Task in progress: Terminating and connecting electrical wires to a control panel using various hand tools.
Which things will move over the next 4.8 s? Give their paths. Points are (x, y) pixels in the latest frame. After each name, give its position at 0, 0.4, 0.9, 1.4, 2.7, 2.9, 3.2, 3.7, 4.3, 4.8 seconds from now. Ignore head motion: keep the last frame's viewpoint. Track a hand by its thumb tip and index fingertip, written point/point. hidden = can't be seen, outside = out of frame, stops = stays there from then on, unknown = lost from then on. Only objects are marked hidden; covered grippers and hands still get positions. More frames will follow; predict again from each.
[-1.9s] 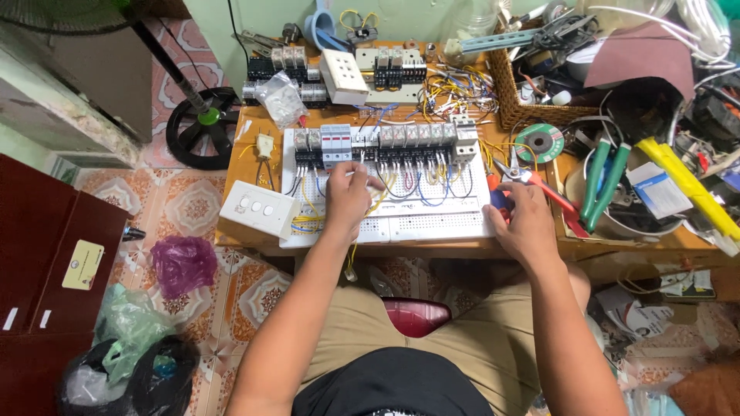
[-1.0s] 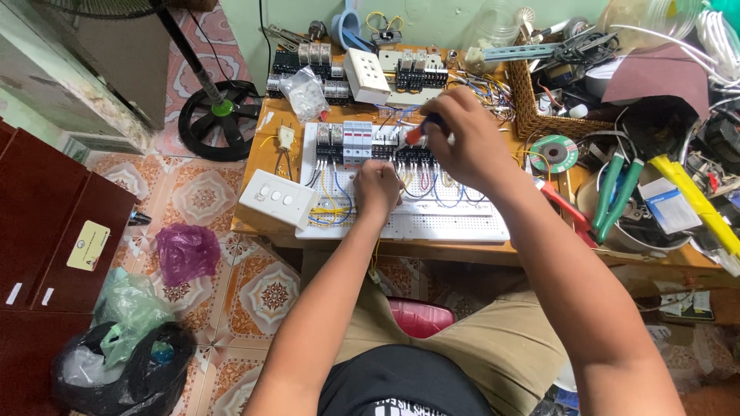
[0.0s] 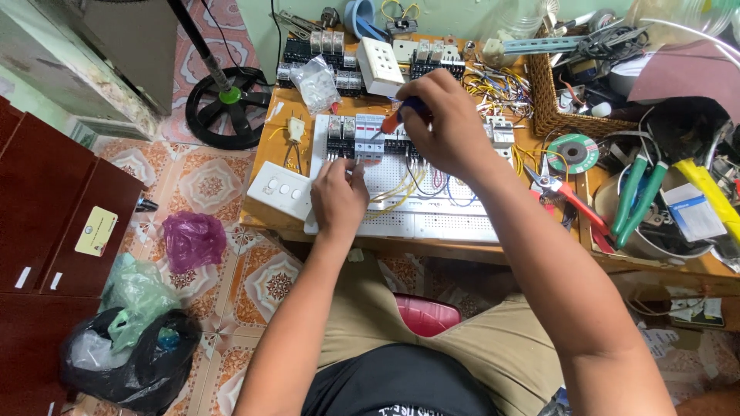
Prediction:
blue and orange screwdriver: (395, 119) (369, 124) (363, 119) (365, 120) (361, 129) (361, 130) hidden hidden hidden hidden
right hand: (407, 110)/(401, 98) (372, 120)/(364, 107) (360, 118)/(352, 106) (362, 124)/(352, 109) (336, 134)/(354, 104) (336, 122)/(363, 100) (331, 126)/(352, 103) (330, 142)/(348, 103) (344, 129)/(352, 99) (349, 126)/(360, 99)

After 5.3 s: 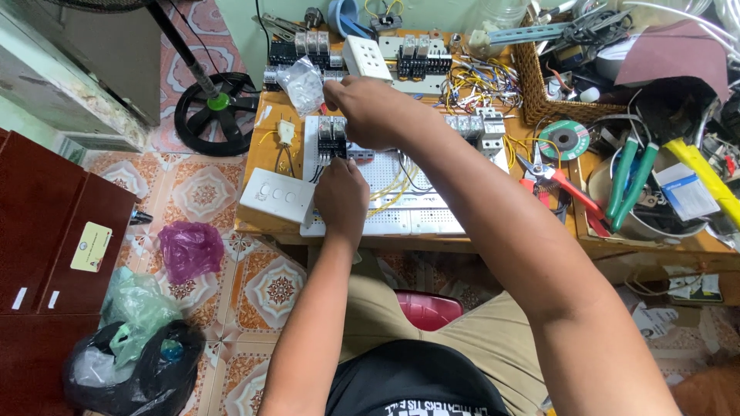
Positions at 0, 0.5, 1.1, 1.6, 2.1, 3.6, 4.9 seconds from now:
blue and orange screwdriver: hidden hidden hidden hidden hidden (338, 113) (328, 125)
yellow wire lead with white connector: hidden hidden hidden (358, 239) (347, 234) (337, 226) (338, 225)
left hand: (349, 162)/(347, 171) (350, 163)/(347, 169) (350, 163)/(344, 165) (348, 188)/(350, 176) (341, 201)/(339, 200) (338, 165)/(334, 179) (335, 167)/(336, 176)
right hand: (359, 119)/(337, 111) (331, 127)/(346, 105) (341, 125)/(347, 102) (349, 129)/(356, 108) (349, 129)/(353, 110) (333, 122)/(346, 98) (336, 132)/(322, 115)

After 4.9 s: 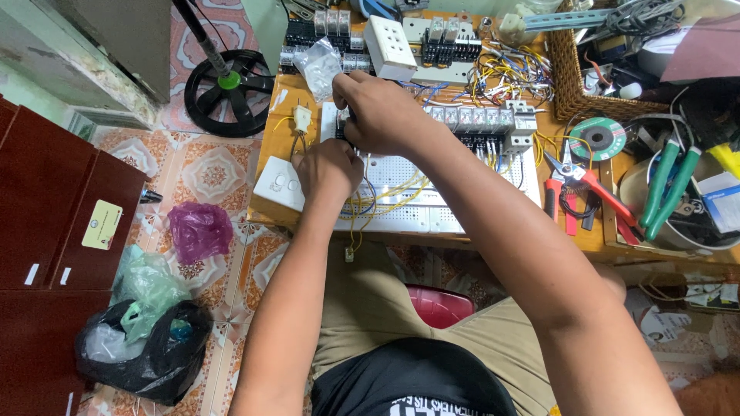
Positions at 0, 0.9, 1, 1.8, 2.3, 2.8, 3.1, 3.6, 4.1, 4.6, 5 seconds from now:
blue and orange screwdriver: (350, 116) (353, 116) (352, 118) hidden hidden hidden hidden hidden (529, 145) (554, 174) (552, 177)
left hand: (354, 159)/(354, 169) (353, 153)/(352, 165) (351, 149)/(351, 167) (360, 158)/(356, 159) (359, 158)/(357, 162) (362, 157)/(356, 163) (363, 159)/(356, 168) (364, 157)/(355, 164) (362, 160)/(353, 163) (343, 249)/(332, 251) (377, 262)/(384, 255)
right hand: (358, 123)/(344, 105) (352, 123)/(343, 107) (330, 122)/(342, 109) (346, 127)/(349, 105) (347, 133)/(358, 113) (359, 124)/(356, 98) (351, 109)/(361, 93) (351, 98)/(366, 86) (529, 153)/(536, 147) (560, 180)/(556, 174) (561, 180)/(555, 173)

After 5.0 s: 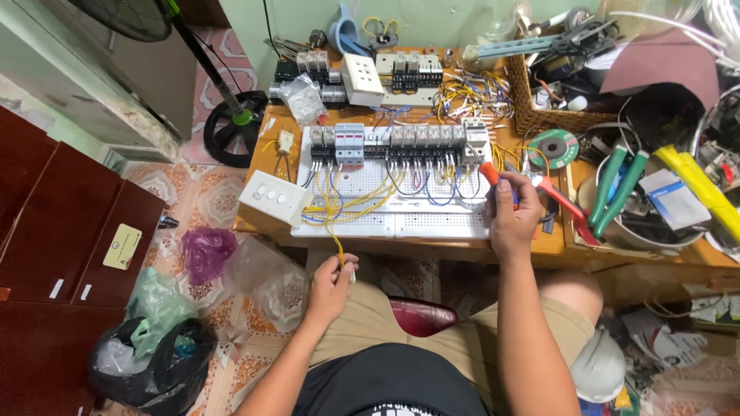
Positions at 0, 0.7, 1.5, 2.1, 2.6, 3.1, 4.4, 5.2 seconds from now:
blue and orange screwdriver: (495, 179) (494, 177) (524, 179) (480, 277) (476, 269) (475, 268) (462, 270) (497, 225)
yellow wire lead with white connector: (330, 225) (275, 154) stops
short jumper wire: hidden hidden hidden hidden hidden hidden (514, 65) (445, 226)
left hand: (349, 266)/(356, 259) (255, 123)/(274, 122) (311, 90)/(316, 63) (492, 97)/(497, 92) (511, 114)/(503, 103) (491, 92)/(507, 90) (514, 64)/(516, 60) (437, 219)/(431, 210)
right hand: (502, 181)/(498, 175) (502, 180)/(498, 174) (527, 185)/(529, 172) (488, 282)/(474, 275) (485, 274)/(471, 267) (484, 272)/(471, 267) (471, 276)/(459, 270) (460, 218)/(459, 216)

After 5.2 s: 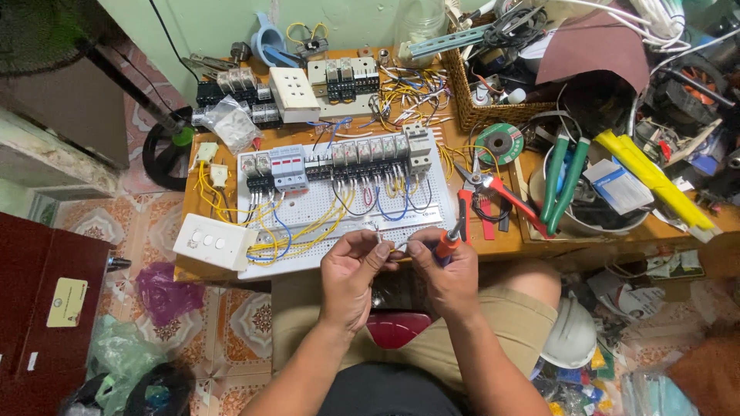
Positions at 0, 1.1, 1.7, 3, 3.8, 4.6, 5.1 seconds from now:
blue and orange screwdriver: (447, 244) (413, 218) (421, 154) (387, 133) stops
short jumper wire: (395, 251) (374, 248) (383, 186) (382, 189) stops
left hand: (386, 245)/(379, 235) (379, 245)/(377, 245) (383, 186)/(380, 190) (392, 185)/(386, 189) (392, 184)/(385, 185) stops
right hand: (409, 241)/(408, 238) (396, 228)/(402, 219) (418, 160)/(423, 148) (387, 144)/(381, 129) (371, 146)/(380, 130) stops

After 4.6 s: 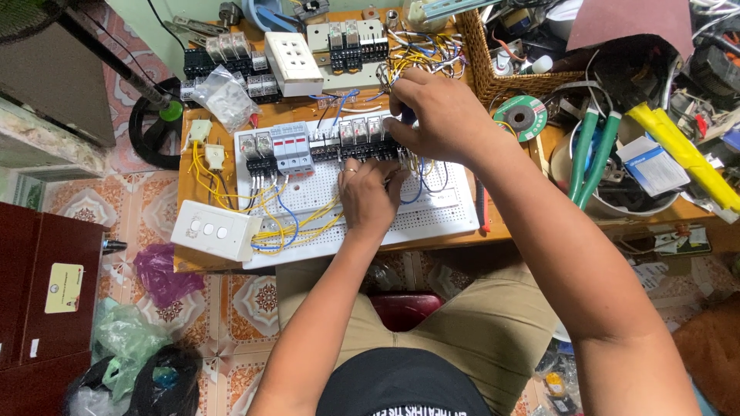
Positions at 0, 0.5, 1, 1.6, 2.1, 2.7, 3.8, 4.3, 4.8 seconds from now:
short jumper wire: (392, 176) (390, 176) (391, 177) (391, 175) (393, 173) (394, 171) (390, 168) (389, 159) (391, 159)
left hand: (408, 170)/(399, 168) (408, 169)/(400, 163) (408, 169)/(402, 163) (408, 165)/(398, 160) (402, 166)/(401, 160) (402, 166)/(398, 163) (398, 164)/(398, 155) (400, 153)/(395, 148) (392, 158)/(395, 154)
right hand: (388, 125)/(401, 112) (384, 123)/(401, 112) (406, 127)/(394, 111) (395, 115)/(398, 115) (400, 134)/(392, 98) (405, 124)/(403, 96) (398, 121)/(406, 106) (411, 120)/(407, 106) (407, 120)/(408, 107)

